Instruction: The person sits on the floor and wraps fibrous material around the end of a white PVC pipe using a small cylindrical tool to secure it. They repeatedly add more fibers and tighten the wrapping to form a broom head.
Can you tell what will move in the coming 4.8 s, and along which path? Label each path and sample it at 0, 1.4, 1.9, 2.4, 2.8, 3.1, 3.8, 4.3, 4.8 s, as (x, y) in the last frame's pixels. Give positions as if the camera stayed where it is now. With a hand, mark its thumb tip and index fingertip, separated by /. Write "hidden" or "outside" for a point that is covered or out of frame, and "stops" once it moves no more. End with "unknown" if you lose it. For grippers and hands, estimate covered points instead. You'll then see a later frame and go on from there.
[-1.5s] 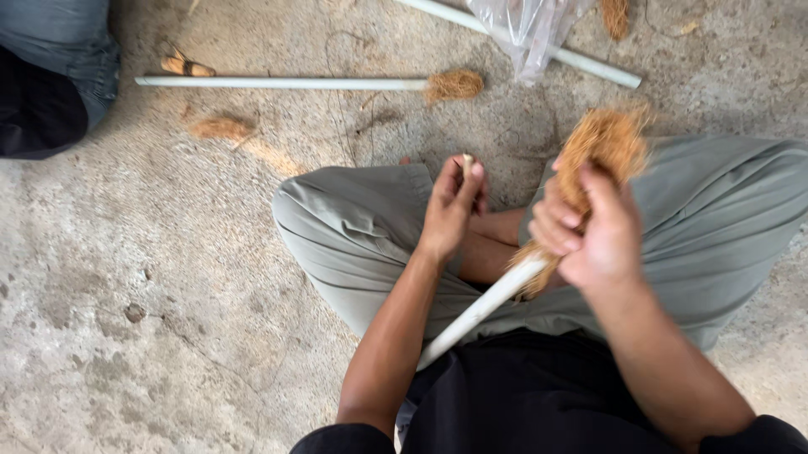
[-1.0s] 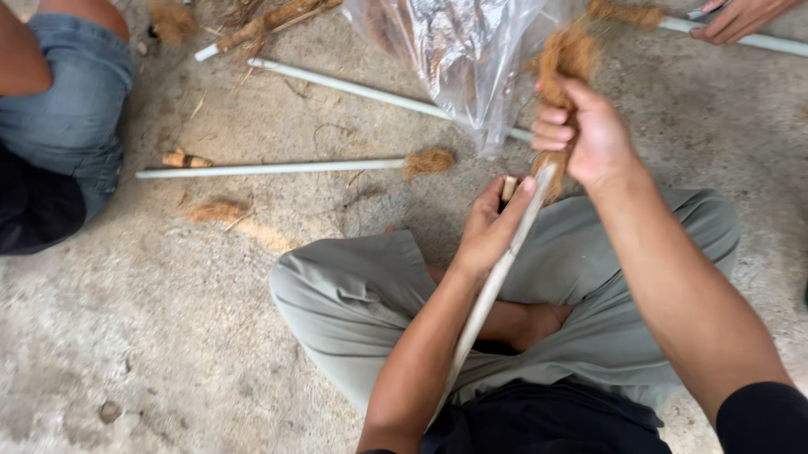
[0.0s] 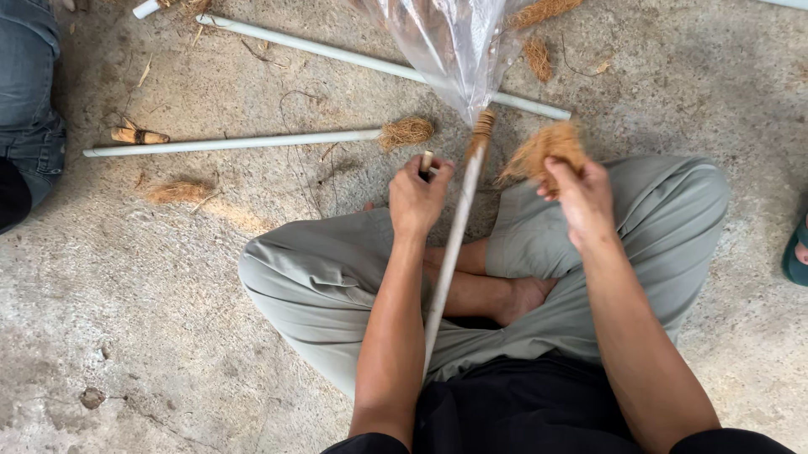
bunch of brown coconut fiber: (548, 154) (516, 168) (502, 169) (498, 169) (468, 161) (452, 156) (456, 168) stops
small tuft of brown coconut fiber: hidden hidden hidden hidden (551, 149) (582, 129) (539, 140) stops
left hand: (448, 162)/(440, 166) (473, 162)/(467, 170) (494, 173)/(495, 175) (485, 166)/(497, 169) (469, 158)/(479, 157) (450, 153)/(461, 146) (456, 168)/(448, 164) (461, 159)/(474, 162) (455, 125)/(498, 128)
right hand: (554, 158)/(549, 157) (525, 171)/(520, 174) (516, 173)/(511, 168) (518, 169)/(514, 168) (554, 151)/(551, 156) (581, 132)/(582, 132) (473, 206)/(490, 216) (463, 200)/(470, 192) (441, 227)/(446, 203)

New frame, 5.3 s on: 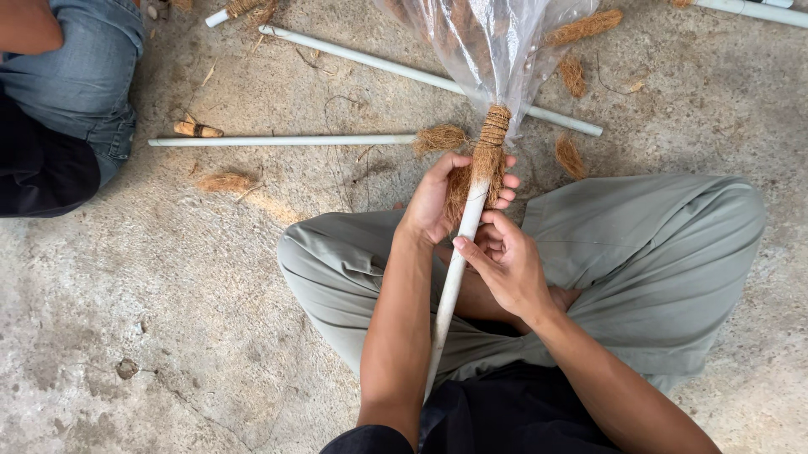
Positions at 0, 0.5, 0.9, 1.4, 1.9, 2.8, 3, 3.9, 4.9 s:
white PVC pipe with twine-bound fiber end: (458, 259) (454, 292) (470, 299) (496, 286) stops
bunch of brown coconut fiber: (470, 187) (475, 197) (453, 191) (434, 205) (451, 234) (383, 257) (383, 260) (495, 226) (505, 227)
small tuft of brown coconut fiber: (569, 156) (569, 156) (569, 156) (538, 165) (584, 173) (545, 202) (562, 201) (521, 224) hidden
left hand: (466, 153)/(511, 161) (462, 163)/(497, 174) (451, 177)/(475, 176) (435, 201)/(445, 191) (448, 217)/(439, 238) (398, 241)/(390, 253) (384, 247)/(376, 261) (500, 222)/(495, 217) (505, 225)/(502, 225)
right hand: (459, 243)/(464, 225) (444, 263)/(449, 242) (517, 206)/(511, 201) (545, 173)/(553, 169) (589, 184)/(602, 179) (547, 209)/(552, 202) (560, 208)/(566, 201) (517, 239)/(516, 227) (524, 230)/(523, 223)

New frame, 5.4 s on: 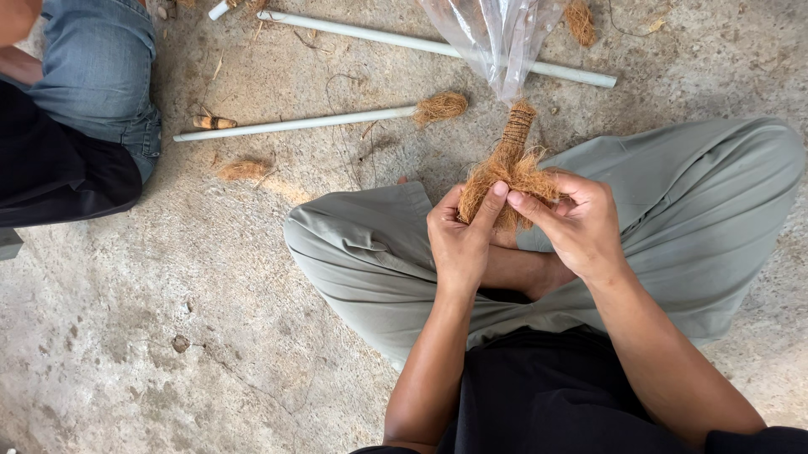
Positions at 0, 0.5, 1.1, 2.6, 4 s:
bunch of brown coconut fiber: (505, 193) (505, 214) (519, 177) (488, 178) (512, 188)
right hand: (515, 200)/(513, 180) (519, 211)/(515, 202) (530, 188)/(524, 166) (563, 182)/(558, 168) (522, 199)/(526, 193)

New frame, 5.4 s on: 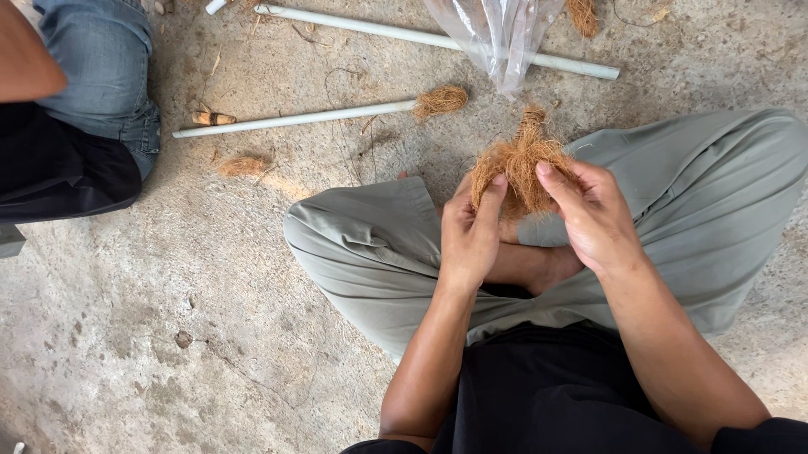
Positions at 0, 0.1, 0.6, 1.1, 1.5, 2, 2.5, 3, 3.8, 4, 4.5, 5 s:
small spool of black thread: hidden hidden hidden hidden hidden hidden (472, 207) (467, 210) (525, 192) (609, 184) (720, 151) (703, 167)
bunch of brown coconut fiber: (519, 173) (519, 174) (518, 197) (526, 217) (516, 197) (467, 186) (412, 188) (417, 192) (418, 167) (437, 156) (450, 159) (434, 162)
left hand: (500, 181)/(511, 167) (502, 182)/(516, 166) (522, 174)/(529, 148) (512, 186)/(534, 166) (514, 177)/(513, 152) (457, 168)/(476, 150) (395, 171)/(411, 156) (401, 175)/(419, 166) (406, 150)/(421, 147) (432, 140)/(439, 149) (447, 143)/(411, 116) (666, 201)/(672, 171)
right hand: (543, 170)/(530, 168) (539, 173)/(527, 168) (528, 191)/(514, 185) (543, 191)/(524, 180) (534, 195)/(522, 183) (569, 170)/(567, 156) (483, 215)/(483, 197) (476, 213)/(479, 205) (546, 208)/(546, 195) (609, 196)/(611, 177) (729, 171)/(714, 168) (720, 192)/(709, 189)

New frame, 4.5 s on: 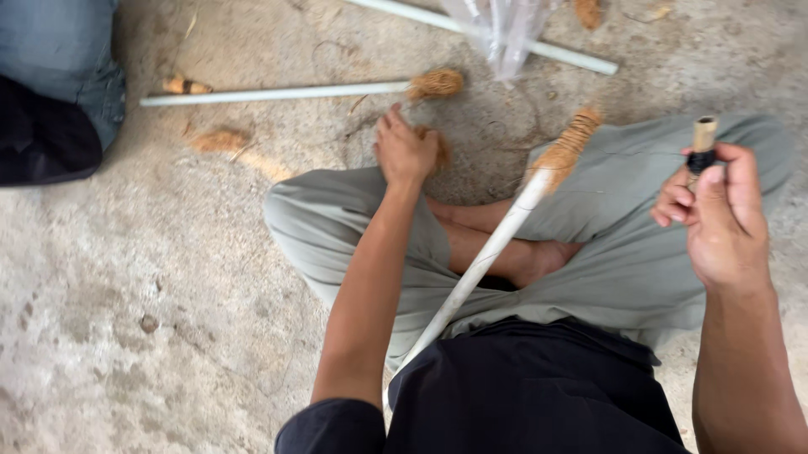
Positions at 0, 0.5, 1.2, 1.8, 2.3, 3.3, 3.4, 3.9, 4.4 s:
white PVC pipe with twine-bound fiber end: (490, 251) (490, 251) (490, 251) (490, 251) (490, 251) (533, 241) (530, 236) (527, 245) (527, 245)
small spool of black thread: (702, 154) (694, 168) (720, 235) (689, 212) (654, 207) (622, 88) (750, 200) (735, 204) (722, 165)
left hand: (432, 133)/(395, 102) (669, 198)/(673, 169) (652, 236)/(662, 230) (669, 268)/(686, 254) (675, 259)/(669, 247) (573, 235)/(532, 183) (568, 242)/(527, 180) (692, 263)/(675, 261) (716, 267)/(688, 265)
right hand: (709, 173)/(694, 169) (709, 192)/(696, 189) (737, 239)/(718, 223) (701, 252)/(705, 239) (684, 229)/(688, 218) (686, 95)/(659, 98) (745, 168)/(721, 151) (790, 221)/(783, 189) (758, 194)/(774, 172)

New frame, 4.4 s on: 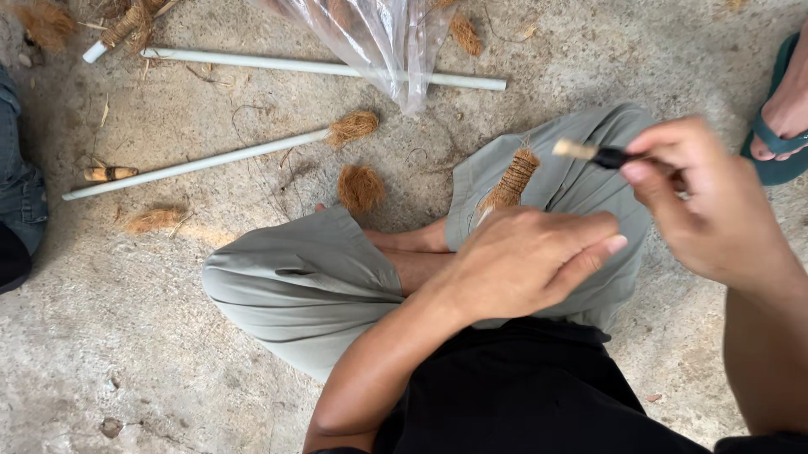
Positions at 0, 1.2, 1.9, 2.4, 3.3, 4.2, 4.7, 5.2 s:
white PVC pipe with twine-bound fiber end: (480, 222) hidden (463, 284) (438, 299) (452, 278) (430, 284) (430, 284) (426, 294)
small spool of black thread: (603, 156) (577, 269) (639, 185) (529, 192) (564, 140) (518, 132) (516, 132) (509, 140)
bunch of brown coconut fiber: (360, 188) (360, 188) (360, 188) (360, 188) (398, 170) (437, 203) (442, 213) (462, 218)
left hand: (612, 250)/(594, 251) (552, 196)/(552, 162) (548, 193)/(535, 211) (503, 224)/(490, 195) (394, 169)/(389, 164) (440, 202)/(456, 196) (431, 178)/(457, 195) (450, 172)/(479, 169)
right hand: (638, 176)/(646, 155) (600, 276)/(570, 261) (602, 150)/(580, 185) (486, 202)/(480, 201) (518, 147)/(513, 151) (467, 146)/(469, 146) (465, 147)/(468, 147) (459, 158)/(462, 150)

